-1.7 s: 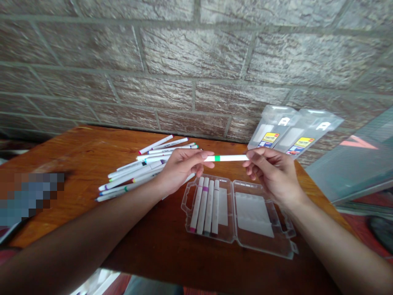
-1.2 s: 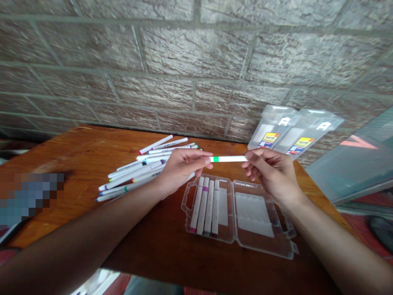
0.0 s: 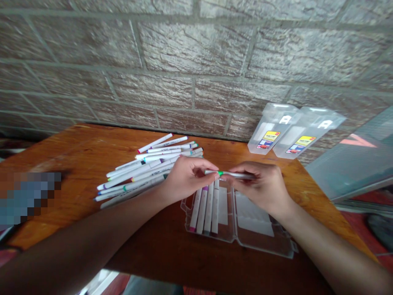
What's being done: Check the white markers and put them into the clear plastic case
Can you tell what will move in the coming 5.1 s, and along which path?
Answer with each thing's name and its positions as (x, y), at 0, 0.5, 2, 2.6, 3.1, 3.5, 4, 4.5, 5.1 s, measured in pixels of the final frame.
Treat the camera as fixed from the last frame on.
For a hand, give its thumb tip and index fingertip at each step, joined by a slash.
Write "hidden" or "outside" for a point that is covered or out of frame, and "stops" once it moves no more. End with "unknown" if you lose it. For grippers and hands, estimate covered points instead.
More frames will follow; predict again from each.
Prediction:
white marker with green band: (229, 174) (229, 176) (220, 159) (219, 158) (220, 158) (220, 158) (223, 155) (227, 155) (227, 155)
left hand: (221, 176)/(220, 174) (219, 179)/(219, 180) (208, 153)/(207, 156) (208, 153)/(207, 156) (207, 153)/(207, 155) (208, 153)/(208, 156) (208, 153)/(212, 152) (207, 154)/(216, 149) (207, 154)/(216, 149)
right hand: (223, 176)/(227, 177) (222, 179)/(228, 183) (240, 163)/(236, 157) (245, 164)/(237, 157) (246, 165)/(237, 156) (238, 166)/(234, 158) (243, 155)/(240, 156) (245, 153)/(246, 156) (245, 152)/(245, 156)

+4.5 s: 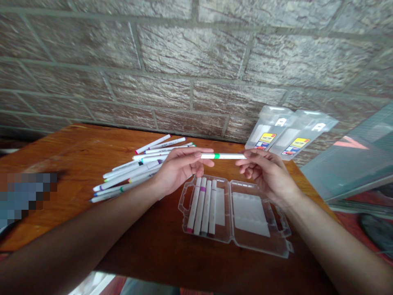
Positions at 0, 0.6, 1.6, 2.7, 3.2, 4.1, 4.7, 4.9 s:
white marker with green band: (224, 156) (224, 156) (223, 157) (227, 174) (228, 175) (226, 176) (224, 166) (223, 163)
left hand: (204, 155)/(213, 151) (205, 155)/(214, 150) (209, 157)/(213, 153) (217, 174)/(215, 173) (217, 177)/(217, 176) (218, 178)/(216, 177) (213, 164)/(211, 164) (211, 160)/(209, 160)
right hand: (242, 154)/(243, 158) (242, 154)/(242, 157) (242, 154)/(241, 157) (223, 177)/(223, 176) (221, 179)/(223, 181) (222, 179)/(222, 180) (226, 169)/(228, 168) (229, 167)/(230, 165)

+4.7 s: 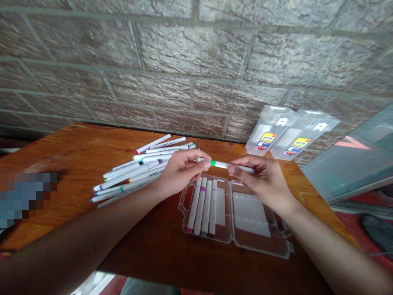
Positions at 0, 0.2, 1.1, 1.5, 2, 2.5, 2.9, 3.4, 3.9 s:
white marker with green band: (225, 166) (223, 163) (218, 158) (219, 158) (221, 158) (226, 156) (226, 156) (225, 157) (230, 159)
left hand: (214, 164)/(211, 164) (211, 160)/(210, 160) (205, 151)/(204, 156) (205, 151)/(204, 156) (207, 152)/(208, 154) (205, 156)/(214, 150) (209, 160)/(216, 149) (208, 153)/(214, 152) (211, 162)/(219, 155)
right hand: (227, 168)/(228, 168) (230, 167)/(230, 165) (244, 165)/(234, 157) (245, 165)/(235, 156) (242, 157)/(237, 156) (244, 155)/(243, 157) (243, 156)/(242, 157) (246, 155)/(244, 156) (247, 153)/(245, 153)

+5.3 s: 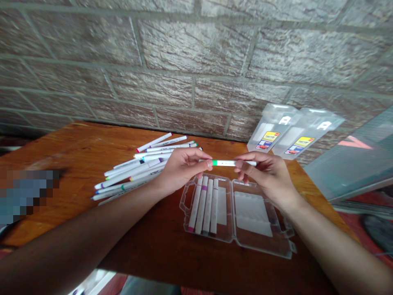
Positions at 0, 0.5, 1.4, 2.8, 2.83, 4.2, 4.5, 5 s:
white marker with green band: (227, 163) (227, 174) (227, 175) (216, 160) stops
left hand: (215, 164)/(212, 162) (220, 176)/(217, 173) (221, 176)/(218, 176) (205, 151)/(202, 156) stops
right hand: (234, 165)/(234, 162) (224, 177)/(226, 179) (222, 179)/(221, 178) (234, 167)/(230, 162) (235, 167)/(230, 162) (242, 173)/(233, 161) stops

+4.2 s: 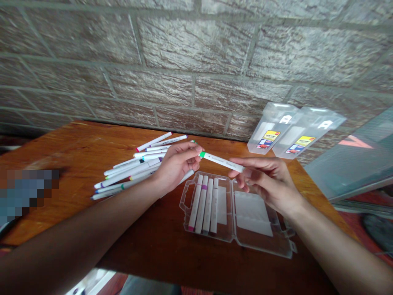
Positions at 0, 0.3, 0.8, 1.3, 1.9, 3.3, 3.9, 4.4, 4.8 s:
white marker with green band: (216, 159) (216, 159) (216, 159) (215, 159) (218, 168) (225, 175) (223, 176) (219, 176) (220, 179)
left hand: (205, 150)/(202, 153) (206, 150)/(202, 153) (205, 149)/(202, 153) (204, 147)/(202, 150) (220, 172)/(225, 167) (227, 167)/(227, 158) (221, 159)/(221, 155) (221, 162)/(222, 163) (221, 163)/(222, 164)
right hand: (242, 172)/(234, 160) (243, 172)/(234, 160) (245, 171)/(235, 160) (234, 172)/(228, 163) (223, 179)/(219, 176) (221, 182)/(220, 181) (226, 177)/(217, 170) (228, 199)/(218, 167) (228, 200)/(217, 172)

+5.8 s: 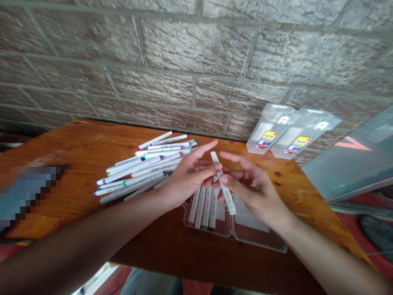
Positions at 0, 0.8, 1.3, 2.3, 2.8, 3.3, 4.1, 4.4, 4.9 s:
white marker with green band: (223, 183) (222, 185) (226, 183) (223, 192) (220, 203) (220, 204) (220, 204) stops
left hand: (225, 165)/(219, 142) (227, 171)/(218, 161) (222, 170)/(220, 159) (220, 242)/(228, 215) (219, 241)/(223, 224) (218, 236)/(209, 222) (219, 233)/(214, 223) (223, 240)/(217, 218) (227, 165)/(215, 176)
right hand: (220, 178)/(215, 155) (218, 189)/(220, 155) (223, 178)/(223, 148) (218, 182)/(221, 171) (217, 187)/(218, 180) (215, 188)/(218, 183) (218, 188)/(220, 185) (219, 189)/(220, 182) (225, 168)/(229, 177)

